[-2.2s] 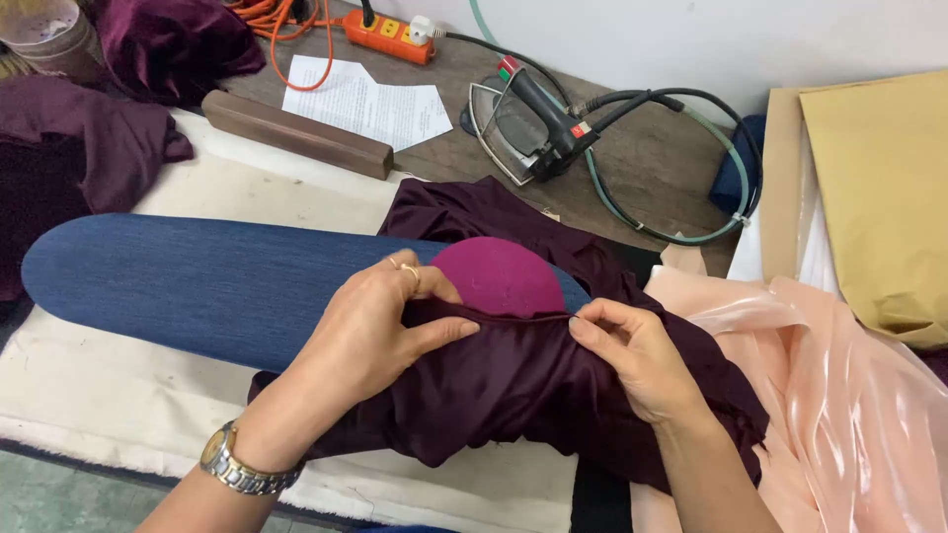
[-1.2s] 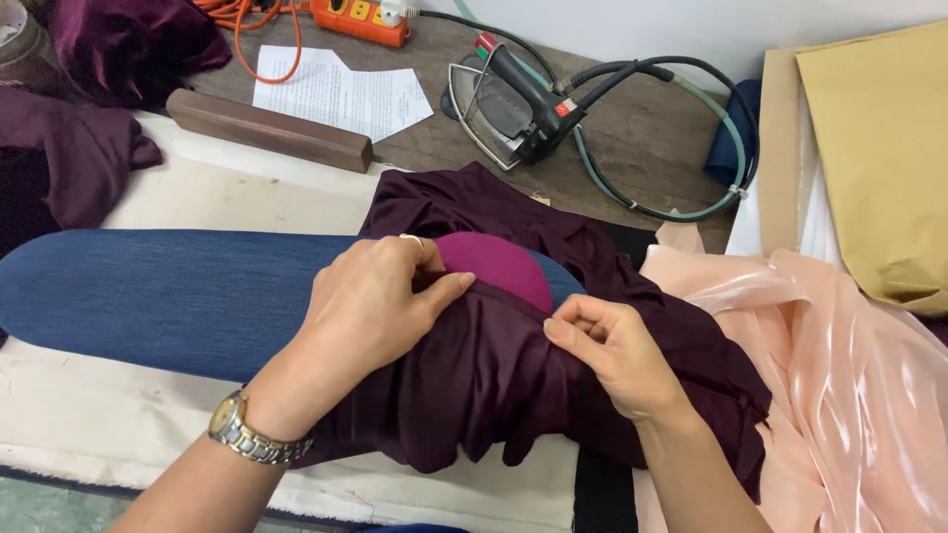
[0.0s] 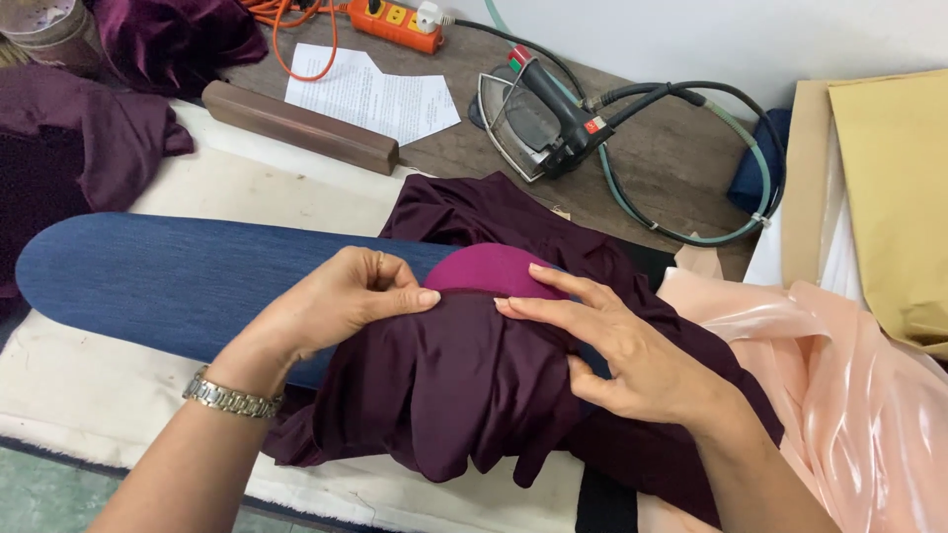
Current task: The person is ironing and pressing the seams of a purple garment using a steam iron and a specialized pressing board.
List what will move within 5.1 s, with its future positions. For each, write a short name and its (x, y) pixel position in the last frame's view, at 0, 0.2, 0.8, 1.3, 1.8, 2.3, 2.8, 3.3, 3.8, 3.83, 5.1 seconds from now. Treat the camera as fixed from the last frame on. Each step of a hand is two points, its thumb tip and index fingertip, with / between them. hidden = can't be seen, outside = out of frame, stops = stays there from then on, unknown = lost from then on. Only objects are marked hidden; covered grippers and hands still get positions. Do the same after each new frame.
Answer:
dark purple satin garment: (511, 363) (513, 361) (538, 353) (516, 332) (505, 325) (515, 357) (516, 352) (500, 378) (493, 379) (490, 380) (461, 389)
steam iron with red knob: (541, 118) (541, 118) (541, 118) (534, 111) (536, 133) (687, 260) (715, 357) (666, 338) (688, 334) (690, 332) (577, 270)
left hand: (438, 297)/(401, 315) (438, 301)/(420, 287) (521, 393)/(534, 324) (540, 347)/(562, 323) (528, 357)/(551, 335) (518, 410)/(537, 358) (526, 405)/(545, 342) (455, 366)/(462, 326) (449, 366)/(459, 322) (449, 366)/(459, 322) (422, 348)/(418, 326)
right hand: (576, 365)/(510, 305) (575, 362)/(512, 306) (565, 361)/(549, 276) (576, 129)/(580, 101) (519, 93)/(542, 111) (715, 188)/(788, 272) (760, 344)/(757, 334) (708, 357)/(755, 336) (741, 329)/(733, 284) (743, 325)/(736, 285) (625, 271)/(627, 220)

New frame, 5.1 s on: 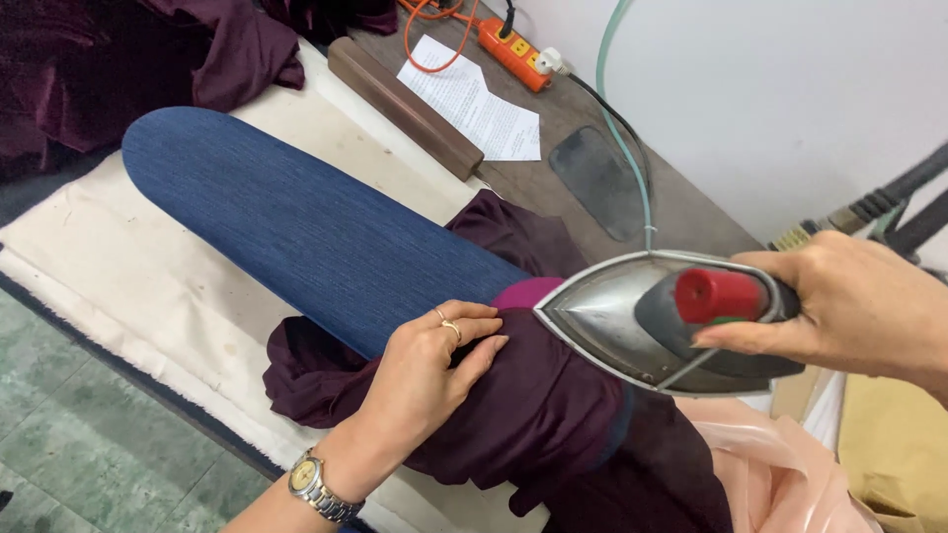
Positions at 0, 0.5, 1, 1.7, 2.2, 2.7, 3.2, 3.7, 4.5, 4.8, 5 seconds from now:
dark purple satin garment: (526, 392) (534, 380) (535, 337) (533, 416) (478, 459) (419, 379) (364, 382) (327, 380) outside (418, 462) (408, 433)
steam iron with red knob: (674, 326) (693, 263) (603, 188) (610, 194) stops
left hand: (503, 342)/(501, 322) (513, 350)/(514, 333) (516, 344)/(511, 331) (506, 343)/(480, 346) (480, 320)/(478, 331) (334, 352)/(347, 352) (190, 304)/(242, 284) (203, 297)/(248, 286) (473, 517)/(385, 484) (549, 469)/(455, 453) (451, 345)/(369, 330)
right hand: (703, 343)/(710, 300) (697, 207)/(717, 252) (606, 152)/(618, 165) (678, 430)/(662, 456) (434, 493)/(437, 449) (462, 417)/(437, 401) (474, 463)/(469, 476) (390, 411)/(371, 409) (557, 438)/(555, 462) outside/(449, 406) (506, 531)/(491, 510)

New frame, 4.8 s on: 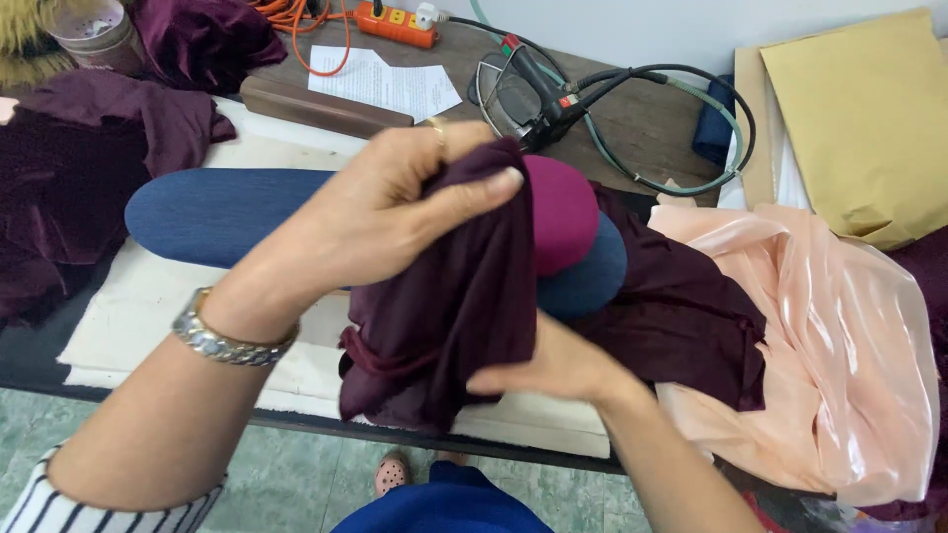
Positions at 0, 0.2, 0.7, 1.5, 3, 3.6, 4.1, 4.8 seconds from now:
dark purple satin garment: (459, 289) (451, 301) (572, 192) (552, 183) (550, 202) (603, 214) (665, 84) (643, 169)
left hand: (515, 179)/(459, 205) (436, 183)/(376, 193) (448, 110)/(416, 100) (440, 86)/(435, 76) (414, 90)/(381, 30) (428, 173)/(424, 168) outside (484, 142)/(492, 133)
right hand: (473, 387)/(473, 284) (566, 363)/(549, 359) (763, 160)/(729, 150) (700, 146)/(697, 132) (670, 158)/(676, 130) (638, 273)/(643, 265) (823, 86)/(851, 79) (708, 236)/(727, 223)

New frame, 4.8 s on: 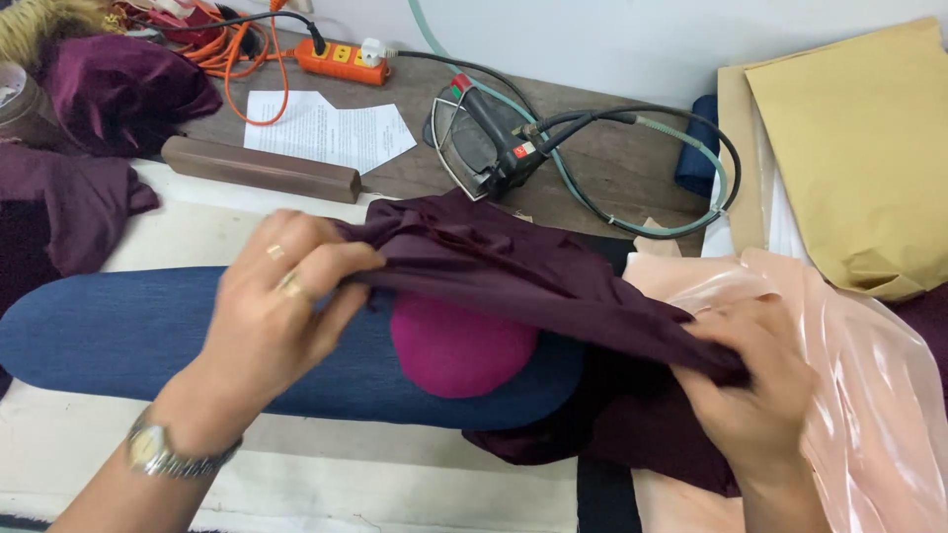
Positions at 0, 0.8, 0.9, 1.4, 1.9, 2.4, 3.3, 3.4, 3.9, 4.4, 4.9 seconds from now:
dark purple satin garment: (563, 303) (516, 324) (515, 335) (510, 342) (509, 325) stops
left hand: (366, 272)/(373, 264) (399, 451)/(406, 420) (388, 371)/(390, 359) (410, 271)/(422, 271) (436, 228)/(431, 230) (392, 277)/(391, 285) (371, 311)/(369, 311) (394, 275)/(388, 262) (418, 249)/(417, 252) (454, 242)/(447, 245) (451, 243)/(438, 255)
right hand: (665, 344)/(685, 335) (650, 446)/(626, 413) (642, 375)/(619, 352) (533, 274)/(517, 278) (587, 257)/(583, 261) (555, 354)/(559, 330) (603, 334)/(594, 316) (589, 279)/(563, 269) (531, 252)/(525, 253) (524, 234)/(519, 232) (516, 266)/(509, 269)

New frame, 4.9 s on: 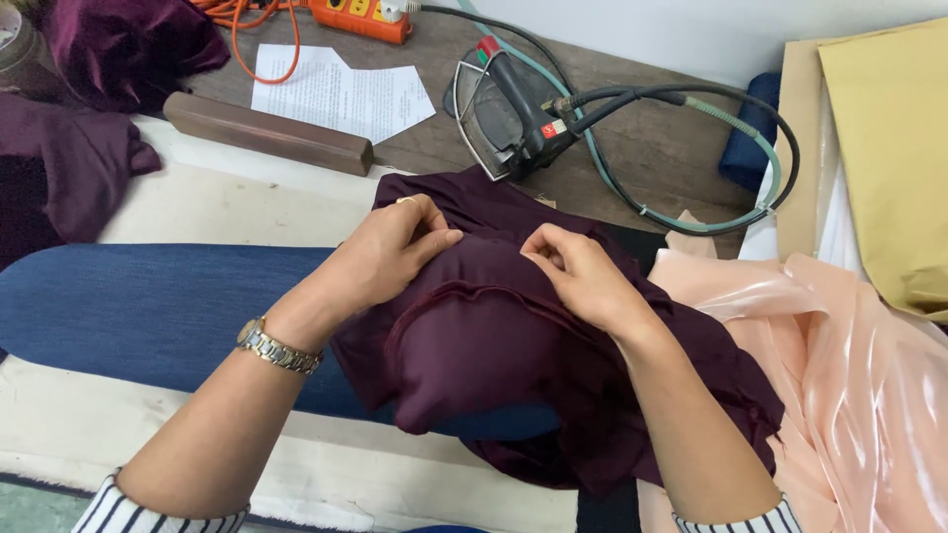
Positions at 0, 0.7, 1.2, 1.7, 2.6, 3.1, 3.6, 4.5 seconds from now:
dark purple satin garment: (518, 326) (526, 335) (519, 336) (510, 335) (499, 330) (507, 334) (534, 299) (534, 279)
steam iron with red knob: (508, 113) (508, 113) (508, 113) (508, 113) (508, 113) (508, 113) (508, 113) (547, 136)
left hand: (454, 230)/(440, 240) (463, 308)/(465, 261) (423, 322)/(474, 288) (409, 333)/(446, 302) (389, 339)/(407, 313) (384, 350)/(402, 314) (480, 331)/(489, 267) (487, 328)/(515, 284)
right hand: (526, 259)/(518, 261) (533, 301)/(536, 291) (554, 289)/(535, 294) (560, 289)/(547, 283) (541, 315)/(507, 317) (586, 298)/(547, 295) (617, 166)/(590, 159) (537, 83)/(557, 114)

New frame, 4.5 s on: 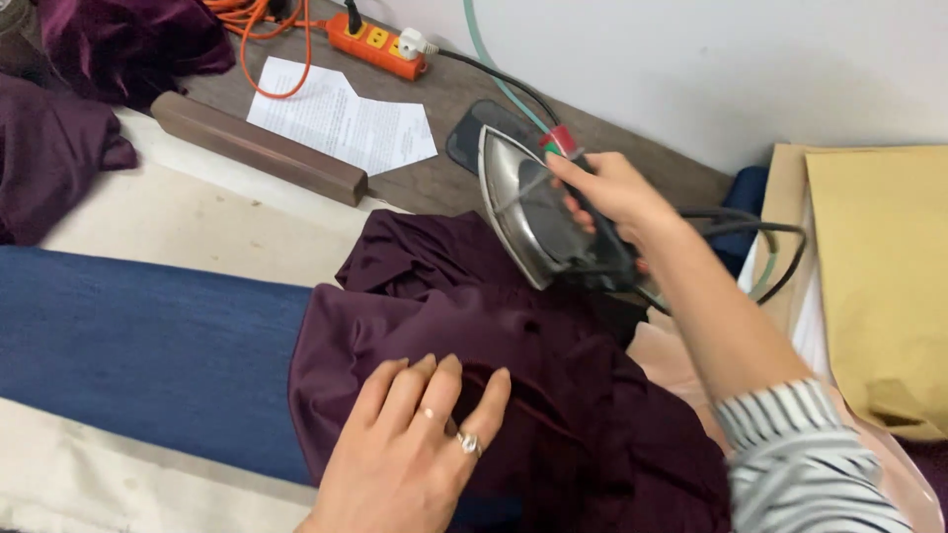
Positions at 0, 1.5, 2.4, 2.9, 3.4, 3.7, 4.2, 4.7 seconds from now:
dark purple satin garment: (526, 385) (503, 402) (474, 399) (479, 392) (467, 397) (465, 396) (475, 394) (489, 400)
steam iron with red knob: (551, 212) (691, 479) (599, 479) (699, 483) (544, 455) (557, 461) (612, 483) (720, 506)
left hand: (466, 423)/(503, 377) (454, 455)/(461, 396) (363, 441)/(386, 395) (348, 434)/(363, 412) (341, 433)/(345, 419) (346, 432)/(342, 426) (348, 430)/(343, 429) (347, 434)/(346, 433)
right hand: (547, 157)/(563, 189) (743, 408)/(817, 464) (642, 393)/(740, 418) (757, 366)/(844, 435) (598, 355)/(728, 347) (611, 385)/(704, 397) (673, 397)/(768, 440) (803, 398)/(921, 494)

